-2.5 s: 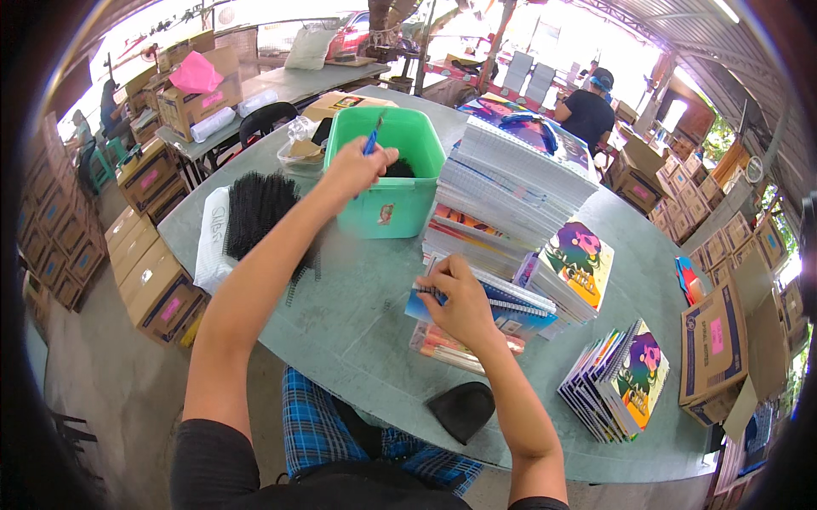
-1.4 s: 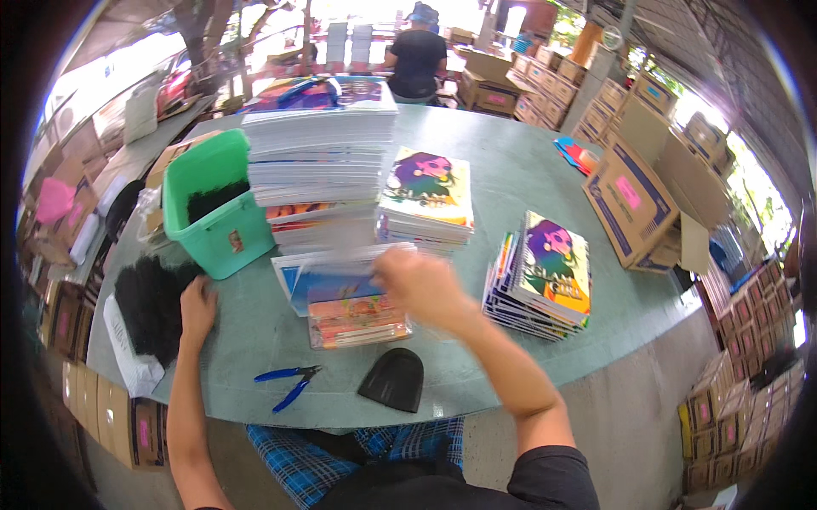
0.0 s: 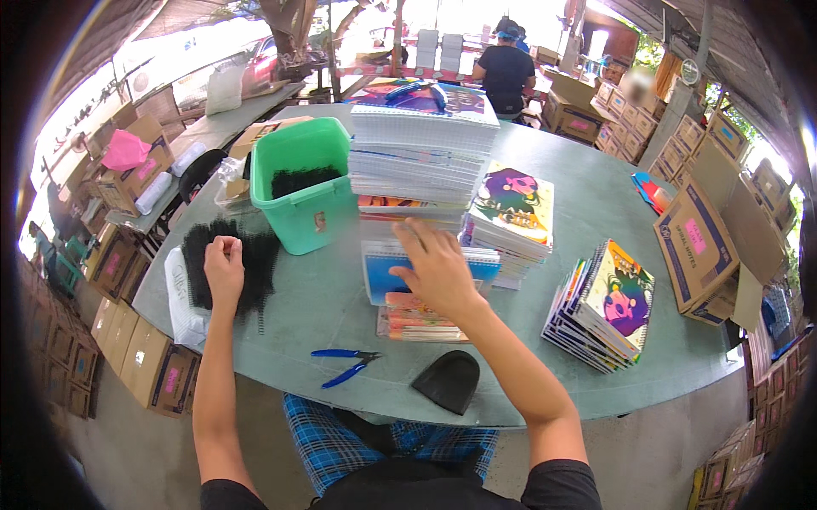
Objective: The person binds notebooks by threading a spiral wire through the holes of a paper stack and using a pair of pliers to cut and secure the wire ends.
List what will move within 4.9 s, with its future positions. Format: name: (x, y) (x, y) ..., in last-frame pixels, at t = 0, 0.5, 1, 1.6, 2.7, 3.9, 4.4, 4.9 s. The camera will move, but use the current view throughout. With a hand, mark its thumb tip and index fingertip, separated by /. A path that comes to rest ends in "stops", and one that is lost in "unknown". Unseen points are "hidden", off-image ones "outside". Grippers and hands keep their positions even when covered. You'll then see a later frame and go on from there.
black rubber pad: (448, 381) (448, 381) (448, 381) (448, 381) (448, 381) (352, 271) (385, 288) (404, 285)
black spiral wire coil: (229, 252) hidden hidden (378, 275) (348, 269) (389, 276) (409, 267) (428, 273)
left hand: (236, 240)/(231, 242) (337, 255)/(336, 234) (331, 272)/(332, 262) (360, 276)/(356, 279) (343, 272)/(342, 269) (342, 267)/(335, 248) (369, 277)/(368, 257) (389, 266)/(390, 245)
right hand: (400, 259)/(404, 242) (379, 284)/(375, 267) (378, 309)/(388, 295) (376, 281)/(375, 266) (372, 272)/(375, 260) (419, 283)/(414, 274) (464, 282)/(464, 271) (465, 284)/(463, 277)

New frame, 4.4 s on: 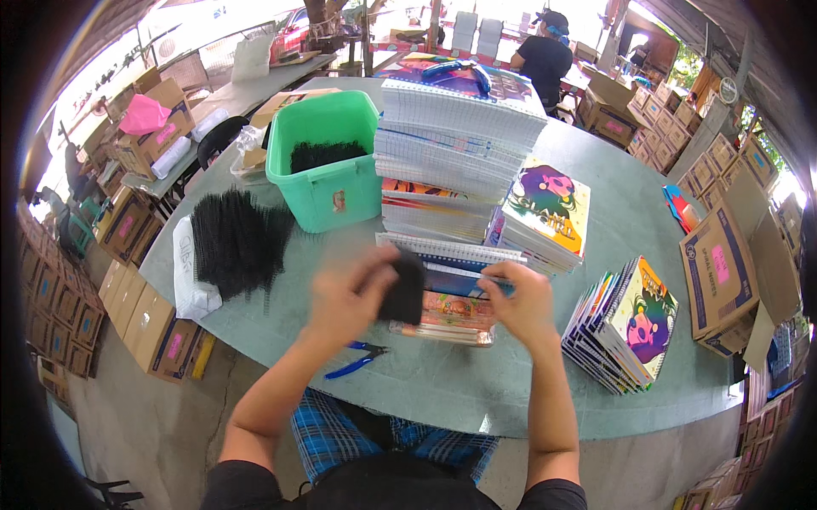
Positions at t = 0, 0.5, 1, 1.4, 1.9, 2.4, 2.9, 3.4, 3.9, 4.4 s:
blue-handled pliers: (360, 356) (360, 356) (360, 356) (360, 356) (360, 356) (360, 356) (360, 356) (360, 356) (360, 300) (359, 282)
black rubber pad: (400, 287) (421, 286) (443, 281) (468, 311) (477, 354) (457, 379) stops
black spiral wire coil: (428, 261) (447, 270) (464, 274) (450, 253) (449, 263) (426, 272) (433, 265) (434, 271) (463, 263) (462, 268)
left hand: (382, 271)/(384, 249) (406, 261)/(410, 239) (425, 255)/(429, 235) (461, 289)/(467, 270) (481, 334)/(489, 316) (491, 297)/(497, 280) (509, 299)/(507, 290) (438, 342)/(444, 316) (369, 314)/(372, 302) (375, 291)/(375, 292)
right hand: (484, 284)/(486, 272) (485, 286)/(485, 278) (489, 285)/(485, 278) (523, 270)/(488, 271) (510, 275)/(485, 279) (487, 296)/(483, 288) (495, 299)/(489, 290) (502, 293)/(500, 279) (391, 259)/(378, 244) (390, 260)/(391, 246)

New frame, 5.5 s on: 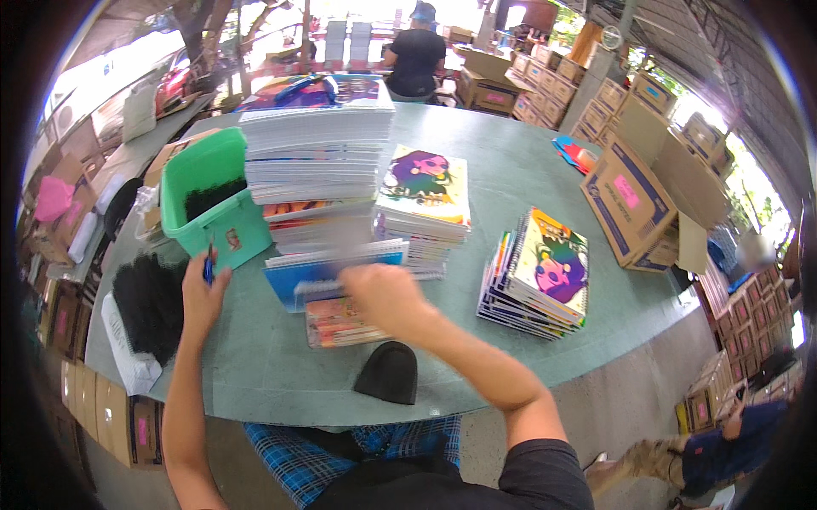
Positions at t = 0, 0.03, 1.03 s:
blue-handled pliers: (208, 265) (216, 277) (255, 336)
illustrated notebook with blue back: (347, 288) (357, 273) (561, 261)
black spiral wire coil: (334, 286) (360, 251) hidden
left hand: (223, 271)/(209, 250) (231, 285)/(218, 265) (213, 307)/(204, 303)
right hand: (356, 290)/(356, 280) (379, 281)/(382, 271) (534, 240)/(538, 223)

